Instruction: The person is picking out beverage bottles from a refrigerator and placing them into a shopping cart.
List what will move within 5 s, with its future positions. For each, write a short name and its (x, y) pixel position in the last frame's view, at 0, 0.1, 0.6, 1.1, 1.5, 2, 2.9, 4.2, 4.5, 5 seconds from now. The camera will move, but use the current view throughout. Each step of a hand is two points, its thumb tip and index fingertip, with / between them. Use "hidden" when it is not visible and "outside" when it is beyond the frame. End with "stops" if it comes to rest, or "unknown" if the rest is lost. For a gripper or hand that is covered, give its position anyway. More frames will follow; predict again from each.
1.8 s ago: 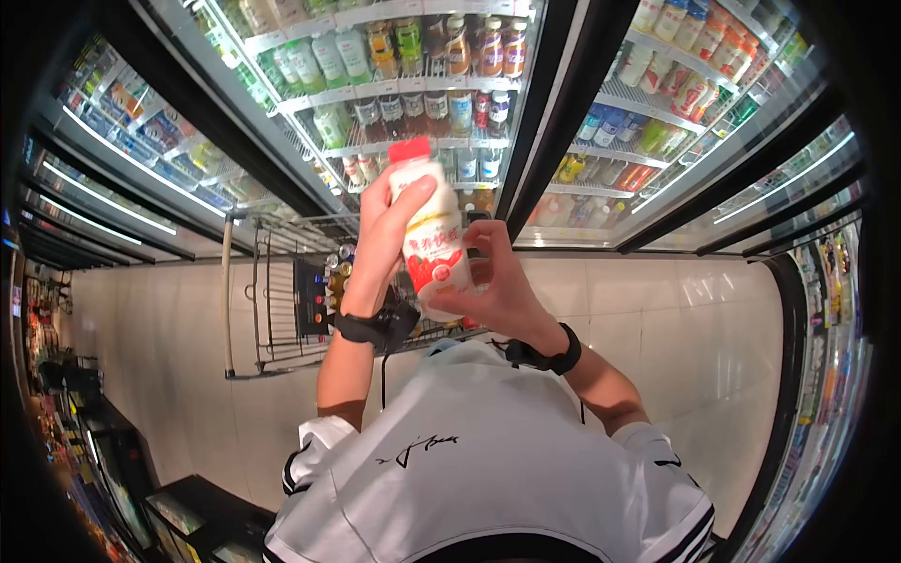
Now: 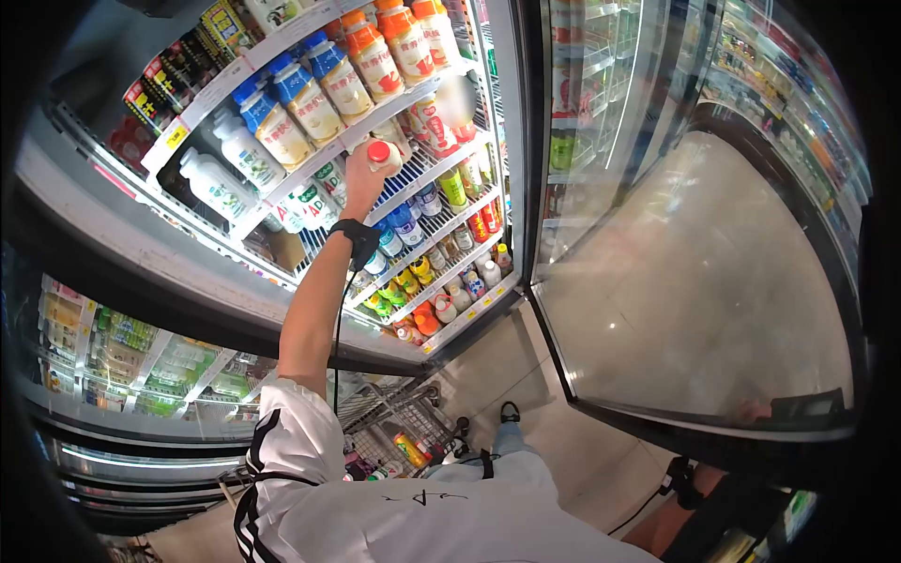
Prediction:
white AD milk bottle with green cap: hidden hidden hidden hidden hidden (360, 487) (359, 483) (262, 537) (285, 545) (321, 544)
black-framed glass refrigerator door: (690, 260) (695, 249) (680, 249) (687, 246) (648, 251) (410, 354) (391, 278) stops
left hand: (394, 163)/(378, 138) (396, 155)/(377, 133) (393, 129)/(374, 117) (405, 155)/(371, 138) (433, 399)/(427, 392) (351, 508)/(349, 509) (371, 480)/(360, 475) (250, 510)/(273, 498) (265, 518)/(297, 504) (293, 516)/(334, 505)
right hand: (753, 419)/(756, 403) (746, 417)/(749, 421) (753, 422)/(761, 401) (764, 422)/(772, 411) (712, 463)/(710, 458) (311, 435)/(326, 390) (396, 479)/(401, 457) (286, 562)/(279, 523) outside/(307, 523) (357, 562)/(340, 515)

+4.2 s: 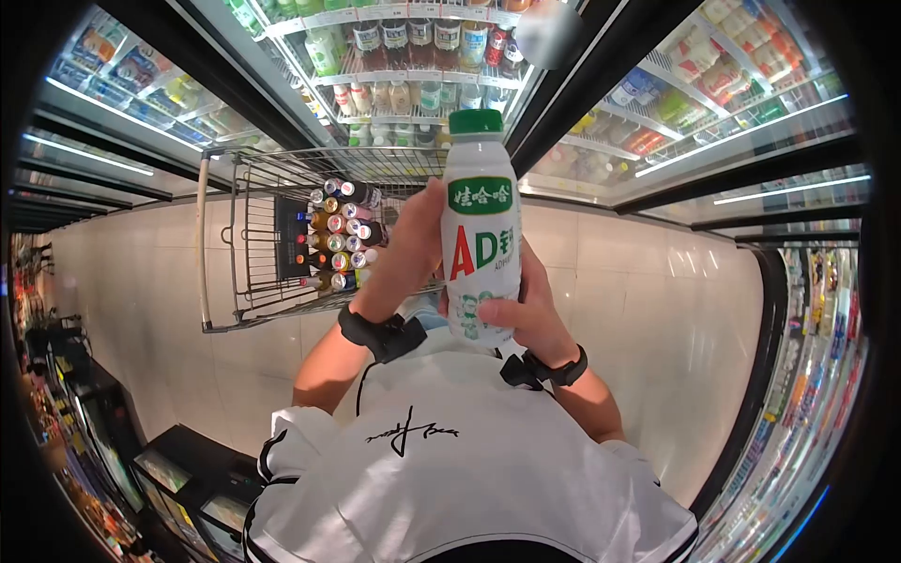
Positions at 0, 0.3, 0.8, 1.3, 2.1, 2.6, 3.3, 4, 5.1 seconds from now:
white AD milk bottle with green cap: (480, 229) (586, 261) (666, 282) (667, 278) (679, 262) (682, 248) (690, 252) (662, 261) (473, 222)
black-framed glass refrigerator door: (676, 113) (676, 113) (676, 113) (676, 113) (676, 113) (676, 113) (676, 113) (676, 113) (700, 88)
left hand: (427, 170)/(476, 179) (521, 196)/(560, 209) (612, 222)/(629, 241) (611, 218)/(631, 234) (628, 212)/(625, 207) (635, 215)/(632, 203) (630, 214)/(646, 210) (584, 186)/(597, 178) (470, 155)/(455, 142)
right hand: (475, 303)/(463, 222) (578, 324)/(545, 246) (647, 330)/(613, 258) (642, 324)/(613, 249) (643, 307)/(623, 237) (624, 314)/(668, 225) (626, 305)/(667, 224) (634, 322)/(614, 219) (640, 20)/(675, 23)

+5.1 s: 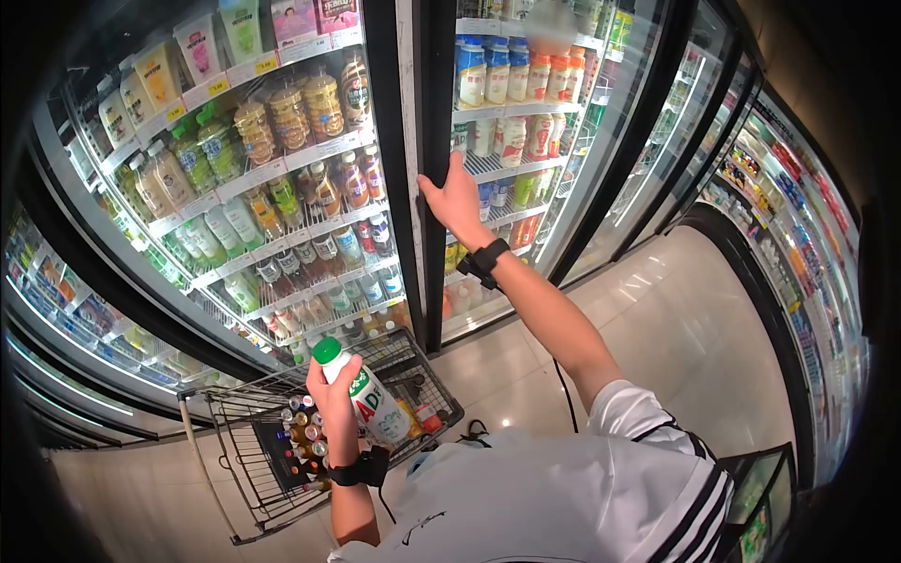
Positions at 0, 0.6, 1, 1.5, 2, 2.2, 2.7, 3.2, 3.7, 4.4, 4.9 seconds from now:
white AD milk bottle with green cap: (366, 397) (356, 421) (429, 321) (569, 267) (605, 252) (607, 246) (611, 235) (613, 231) (619, 225) (624, 209) (614, 201)
black-framed glass refrigerator door: (518, 169) (522, 185) (650, 245) (663, 270) (660, 265) (662, 264) stops
left hand: (354, 354)/(343, 349) (343, 376)/(329, 370) (414, 284)/(410, 275) (526, 217)/(555, 223) (570, 204)/(587, 217) (572, 199)/(590, 213) (578, 190)/(595, 204) (581, 186)/(596, 198) (587, 181)/(603, 193) (595, 167)/(607, 181) (587, 162)/(599, 175)
right hand: (426, 175)/(452, 153) (458, 188)/(468, 188) (662, 304)/(653, 281) (722, 338)/(709, 333) (724, 342)/(711, 330) (725, 336)/(710, 338) (722, 338)/(707, 341) (721, 335)/(709, 340) (725, 340)/(712, 343) (732, 344)/(721, 350) (734, 337)/(715, 348)

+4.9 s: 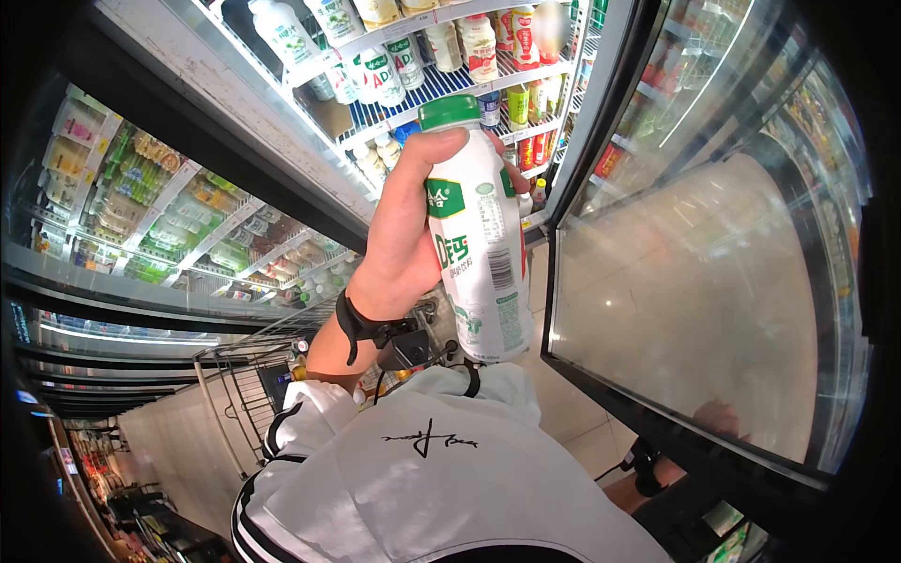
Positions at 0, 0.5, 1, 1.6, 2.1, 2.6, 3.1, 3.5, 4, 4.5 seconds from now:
white AD milk bottle with green cap: (477, 232) (441, 126) (413, 89) (419, 67) (411, 75) (413, 72) stops
black-framed glass refrigerator door: (701, 246) (701, 237) (696, 208) (700, 197) (697, 192) (691, 196) (643, 220) (256, 323) (275, 267) (249, 298)
left hand: (445, 121)/(500, 137) (437, 60)/(446, 68) (408, 48)/(400, 47) (439, 40)/(422, 35) (414, 40)/(397, 37) (416, 44)/(399, 37) (424, 275)/(420, 262) (339, 396)/(338, 398) (333, 396)/(335, 397) (337, 388)/(339, 390)
right hand: (738, 431)/(708, 431) (716, 431)/(716, 430) (733, 389)/(723, 388) (747, 362)/(733, 357) (748, 354)/(733, 348) (734, 367)/(720, 360) (681, 452)/(680, 413) (407, 304)/(409, 262) (301, 169)/(324, 145) (391, 390)/(400, 377)

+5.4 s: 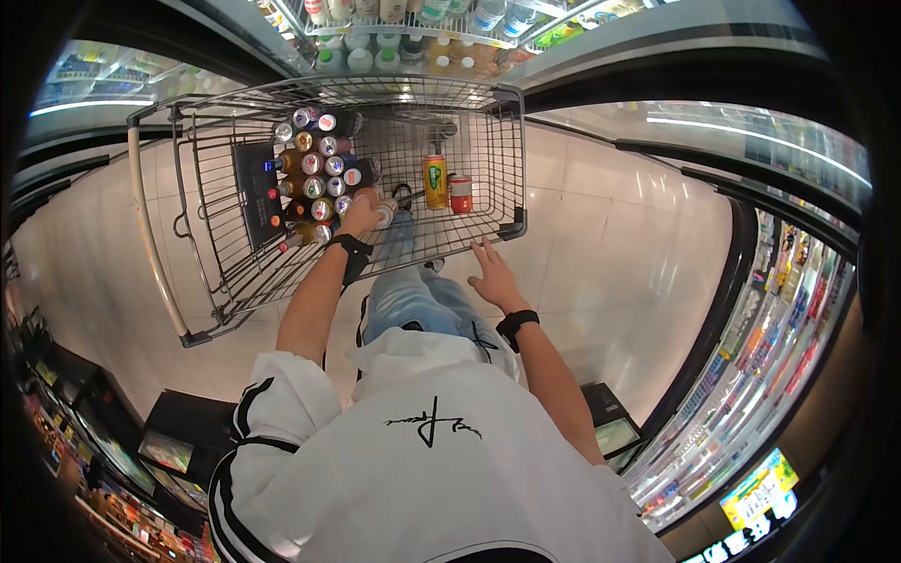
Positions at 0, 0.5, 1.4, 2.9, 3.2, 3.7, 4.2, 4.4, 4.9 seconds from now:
wire shopping cart: (352, 176) (352, 176) (352, 176) (365, 186) (360, 196) (345, 188) (302, 213) (217, 303) (208, 263)
left hand: (383, 215)/(371, 208) (364, 189)/(346, 180) (364, 169)/(351, 154) (364, 275)/(342, 269) (360, 293)/(342, 275) (273, 337)/(266, 329) (176, 349)/(171, 344) (157, 361)/(154, 356) (114, 342)/(112, 336)
right hand: (471, 278)/(476, 238) (467, 281)/(475, 238) (468, 267)/(467, 233) (489, 277)/(483, 242) (479, 274)/(483, 238) (471, 260)/(471, 247) (368, 244)/(380, 240) (186, 299)/(194, 285) (169, 268)/(175, 275)

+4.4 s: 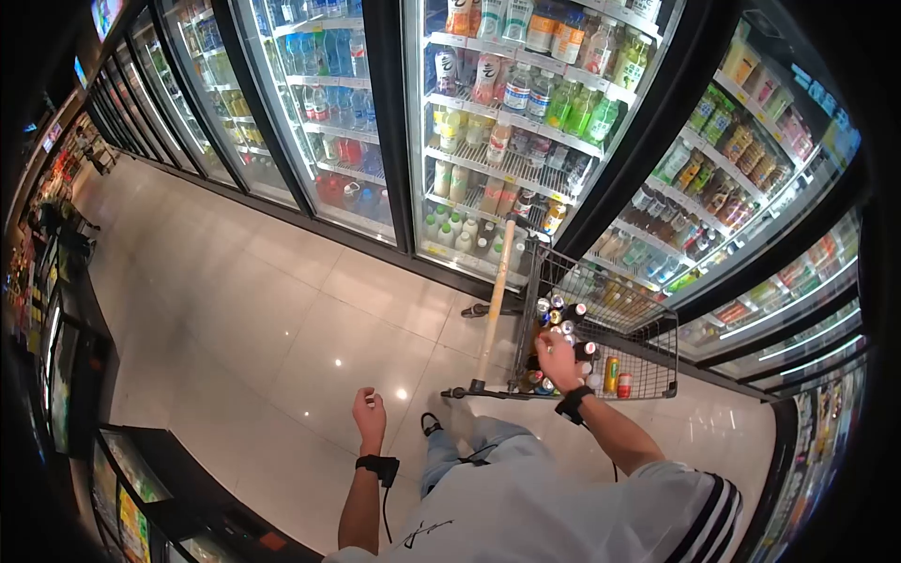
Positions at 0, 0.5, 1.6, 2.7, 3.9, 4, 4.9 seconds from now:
wire shopping cart: (581, 345) (569, 325) (555, 336) (630, 460) (731, 478) (737, 476) (772, 468)
left hand: (378, 392)/(374, 387) (342, 337)/(341, 331) (444, 283)/(457, 281) (569, 357)/(577, 359) (698, 445)/(698, 439) (703, 445)/(704, 439) (749, 461)/(747, 457)
right hand: (542, 338)/(547, 334) (480, 325)/(481, 334) (427, 409)/(430, 410) (517, 467)/(516, 470) (675, 512)/(673, 514) (685, 509)/(682, 511) (740, 506)/(738, 508)

